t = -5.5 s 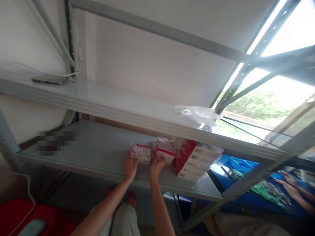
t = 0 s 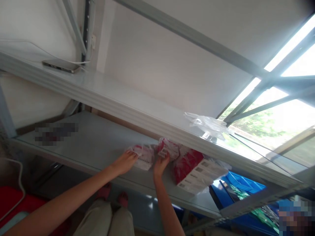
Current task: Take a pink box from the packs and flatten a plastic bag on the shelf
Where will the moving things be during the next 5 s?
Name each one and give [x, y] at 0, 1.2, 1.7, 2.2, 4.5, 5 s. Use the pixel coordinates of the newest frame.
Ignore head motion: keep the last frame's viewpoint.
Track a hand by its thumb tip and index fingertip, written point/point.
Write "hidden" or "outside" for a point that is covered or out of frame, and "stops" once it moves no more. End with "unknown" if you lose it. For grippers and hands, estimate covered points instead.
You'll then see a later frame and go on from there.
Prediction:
pink and white box: [143, 158] [141, 158] [143, 157] [142, 156] [111, 131] [104, 130]
right hand: [158, 156]/[161, 147] [150, 166]/[148, 165] [154, 155]/[153, 150] [152, 158]/[150, 155] unknown

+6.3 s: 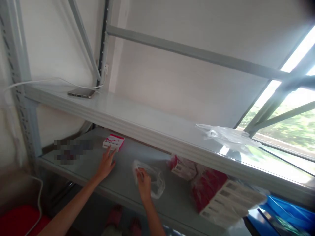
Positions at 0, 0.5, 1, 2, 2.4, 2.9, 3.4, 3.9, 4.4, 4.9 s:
clear plastic bag: [150, 179] [138, 190] [138, 200] outside [136, 209] [139, 189] [141, 194] [143, 194] [144, 190] [138, 186]
left hand: [114, 160]/[116, 151] [135, 190]/[134, 186] [122, 206]/[115, 201] outside [118, 185]/[115, 184] [123, 170]/[122, 166] [126, 193]/[126, 186] [136, 210]/[141, 205] [127, 191]/[130, 192] [106, 188]/[110, 187]
right hand: [138, 172]/[136, 171] [142, 189]/[141, 186] [160, 195]/[160, 195] outside [170, 194]/[171, 196] [168, 185]/[168, 181] [156, 192]/[152, 197] [153, 211]/[148, 205] [153, 209]/[151, 207] [167, 207]/[169, 208]

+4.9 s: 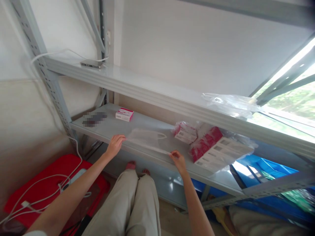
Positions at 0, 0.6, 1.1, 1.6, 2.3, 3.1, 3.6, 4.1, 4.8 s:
clear plastic bag: [147, 141] [153, 146] [151, 147] [147, 143] stops
left hand: [123, 140]/[127, 141] [127, 148]/[130, 141] unknown
right hand: [169, 154]/[171, 156] [175, 157]/[174, 151] [139, 157]/[134, 152] [148, 141]/[146, 134] [165, 142]/[165, 138] [166, 142]/[166, 142] [168, 141]/[168, 144] stops

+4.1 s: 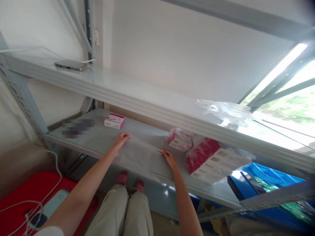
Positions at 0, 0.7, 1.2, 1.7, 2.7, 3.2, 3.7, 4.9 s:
clear plastic bag: [139, 156] [138, 156] [139, 155] [142, 160] [109, 144] [107, 142] [108, 144] [109, 142]
left hand: [131, 135]/[130, 137] [129, 135]/[129, 138] [128, 136]/[126, 134] [115, 168]/[111, 175] [81, 148]/[81, 150] [81, 144]/[79, 146] unknown
right hand: [163, 150]/[163, 156] [164, 150]/[163, 153] [166, 150]/[164, 151] [164, 151]/[163, 151] [136, 136]/[135, 137] [136, 137]/[134, 137] [128, 145]/[131, 142] [130, 164]/[129, 156]

